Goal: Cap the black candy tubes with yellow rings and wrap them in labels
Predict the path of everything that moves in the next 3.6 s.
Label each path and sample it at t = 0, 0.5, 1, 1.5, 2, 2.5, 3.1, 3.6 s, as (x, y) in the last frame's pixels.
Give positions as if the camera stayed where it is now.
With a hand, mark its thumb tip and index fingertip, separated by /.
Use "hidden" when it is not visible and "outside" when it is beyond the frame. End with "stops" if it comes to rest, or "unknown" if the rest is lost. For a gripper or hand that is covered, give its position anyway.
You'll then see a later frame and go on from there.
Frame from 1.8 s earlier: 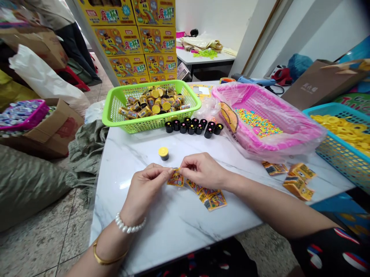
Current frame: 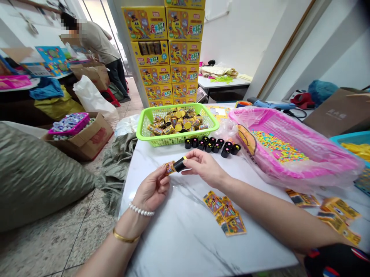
yellow printed label sleeve: (170, 167) (171, 168) (172, 164) (172, 172) (172, 169) (172, 170) (176, 172) hidden
left hand: (169, 167)/(169, 165) (168, 168)/(171, 167) (173, 171)/(166, 157) (181, 177)/(178, 165) (175, 170)/(175, 166) (179, 173)/(177, 166) (178, 170)/(181, 173) (179, 171)/(179, 174)
right hand: (182, 162)/(186, 161) (182, 166)/(186, 160) (183, 166)/(187, 157) (184, 174)/(177, 167) (181, 173)/(180, 163) (181, 174)/(180, 167) (182, 180)/(176, 169) (186, 128)/(188, 130)

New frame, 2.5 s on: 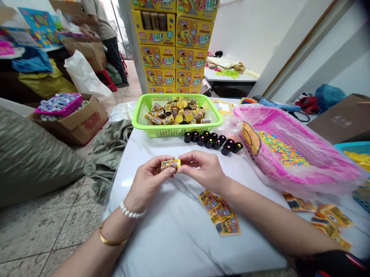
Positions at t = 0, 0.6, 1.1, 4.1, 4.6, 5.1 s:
handful of yellow rings: hidden hidden hidden outside (368, 167) (241, 163)
left hand: (177, 169)/(175, 161) (176, 166)/(178, 168) (177, 166)/(176, 169) unknown
right hand: (179, 170)/(178, 162) (179, 176)/(174, 164) (189, 120)/(191, 123) outside outside/(366, 166) (249, 183)/(249, 164)

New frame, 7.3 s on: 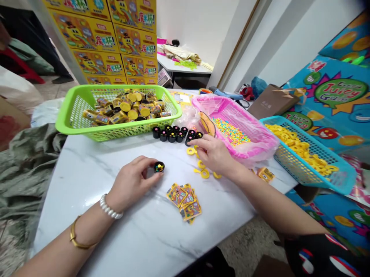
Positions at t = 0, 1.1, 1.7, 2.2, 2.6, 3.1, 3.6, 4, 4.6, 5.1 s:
black candy tube: (159, 167) (155, 173) (153, 175) (157, 176) (155, 175) (157, 178) (158, 175) (158, 175) (155, 176) (132, 155)
yellow ring cap: (191, 151) (166, 160) (156, 172) (159, 174) (156, 172) (158, 174) (159, 172) (159, 171) (157, 173) (131, 152)
left hand: (161, 174)/(159, 166) (155, 179)/(160, 171) (160, 177)/(165, 179) (161, 167)/(164, 180) (164, 175)/(163, 163) (166, 176)/(165, 169) (163, 170)/(167, 179) (162, 171)/(166, 176) (160, 185)/(168, 177) (136, 158)/(127, 149)
right hand: (200, 149)/(190, 147) (167, 164)/(167, 167) (153, 172)/(162, 169) (157, 170)/(163, 168) (157, 171)/(164, 167) (160, 170)/(162, 168) (165, 174)/(160, 167) (170, 170)/(161, 167) (156, 173)/(157, 168) (197, 146)/(197, 148)

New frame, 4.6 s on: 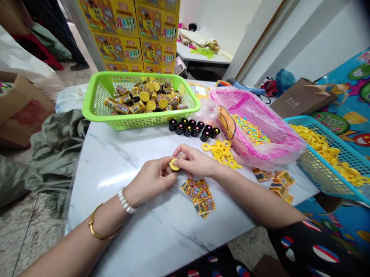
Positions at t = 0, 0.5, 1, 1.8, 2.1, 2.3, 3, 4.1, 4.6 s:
black candy tube: (173, 168) (149, 145) stops
yellow ring cap: (175, 165) (148, 142) stops
black candy tube: (180, 129) (180, 129) (182, 127) (178, 143) (184, 158) (183, 160) (187, 160) (184, 163) (155, 142)
yellow ring cap: hidden (209, 146) (200, 156) (192, 158) (189, 152) (186, 157) (188, 156) (184, 161) (156, 138)
left hand: (177, 177)/(184, 170) (154, 149)/(145, 139) (184, 133)/(179, 126) (184, 148)/(182, 139) (188, 165)/(188, 153) (189, 165)/(190, 159) (191, 155)/(192, 164) (188, 164)/(190, 156) (162, 142)/(158, 135)
right hand: (173, 165)/(174, 160) (215, 142)/(214, 143) (203, 161)/(200, 153) (197, 159)/(193, 155) (190, 152)/(188, 149) (185, 158)/(185, 155) (185, 159)/(190, 154) (180, 160)/(183, 154) (207, 134)/(211, 132)

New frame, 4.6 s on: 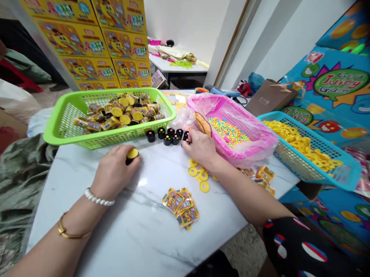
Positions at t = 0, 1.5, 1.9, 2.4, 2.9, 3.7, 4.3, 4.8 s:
black candy tube: (187, 138) (163, 170) (162, 172) (163, 172) (164, 168) (161, 171) (161, 174) (145, 165)
yellow ring cap: hidden (174, 158) (167, 166) (164, 169) (164, 165) (163, 168) (163, 171) (145, 161)
left hand: (138, 156)/(135, 149) (164, 176)/(166, 170) (165, 176)/(167, 170) (164, 177)/(167, 174) (165, 178)/(169, 172) (167, 174)/(166, 166) (168, 178)/(167, 171) (147, 161)/(141, 148)
right hand: (186, 142)/(190, 140) (168, 159)/(167, 154) (165, 164)/(161, 161) (160, 165)/(163, 165) (162, 164)/(165, 164) (170, 163)/(167, 160) (160, 171)/(163, 166) (200, 164)/(200, 159)

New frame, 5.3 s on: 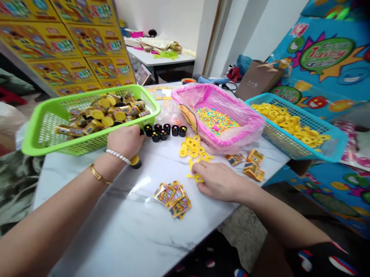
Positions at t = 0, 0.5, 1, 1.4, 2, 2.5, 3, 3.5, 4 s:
black candy tube: (140, 132) (160, 163) (162, 166) (160, 167) (161, 165) (165, 169) (159, 170) (157, 169) (155, 170)
yellow ring cap: (197, 178) (187, 157) (163, 159) (158, 164) (160, 161) (165, 166) (159, 166) (156, 166) (155, 168)
left hand: (147, 137)/(138, 137) (160, 167)/(161, 162) (165, 171)/(166, 164) (165, 172)/(168, 171) (167, 161)/(173, 167) (168, 159)/(171, 170) (169, 167)/(169, 159) (167, 172)/(171, 172) (168, 173)/(174, 171)
right hand: (203, 182)/(196, 176) (185, 165)/(184, 161) (165, 158)/(161, 157) (163, 162)/(162, 160) (163, 160)/(163, 159) (162, 162)/(164, 161) (162, 162)/(166, 160) (165, 153)/(163, 159) (166, 157)/(167, 160)

